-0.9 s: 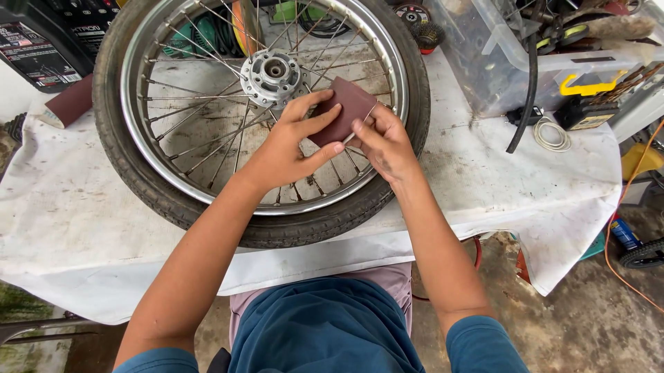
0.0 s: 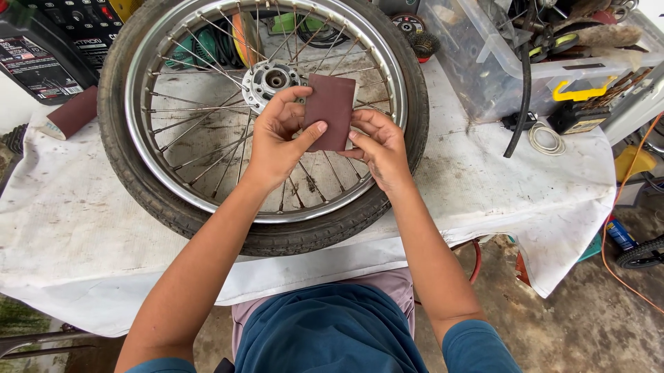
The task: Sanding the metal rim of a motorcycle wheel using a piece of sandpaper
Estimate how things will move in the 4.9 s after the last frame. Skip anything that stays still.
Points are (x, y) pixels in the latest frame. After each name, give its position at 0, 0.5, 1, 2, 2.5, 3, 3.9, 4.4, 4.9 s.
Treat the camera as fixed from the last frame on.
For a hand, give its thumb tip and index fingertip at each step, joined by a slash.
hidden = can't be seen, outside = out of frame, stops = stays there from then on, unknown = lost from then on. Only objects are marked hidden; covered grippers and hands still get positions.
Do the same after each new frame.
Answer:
folded maroon sandpaper piece: (329, 112) (334, 118) (320, 123) (325, 146) (332, 192) (334, 204) (375, 199) (357, 187) (336, 199)
left hand: (327, 124)/(313, 91) (325, 129)/(304, 85) (318, 134)/(309, 97) (316, 159)/(304, 114) (342, 201)/(341, 198) (334, 215)/(331, 197) (348, 207)/(361, 203) (356, 192)/(343, 189) (332, 209)/(321, 205)
right hand: (350, 133)/(352, 117) (352, 126)/(361, 128) (345, 132)/(358, 123) (346, 144)/(360, 145) (354, 187)/(356, 170) (424, 82)/(422, 90) (419, 87)/(421, 91) (418, 87)/(420, 92) (422, 85)/(425, 83)

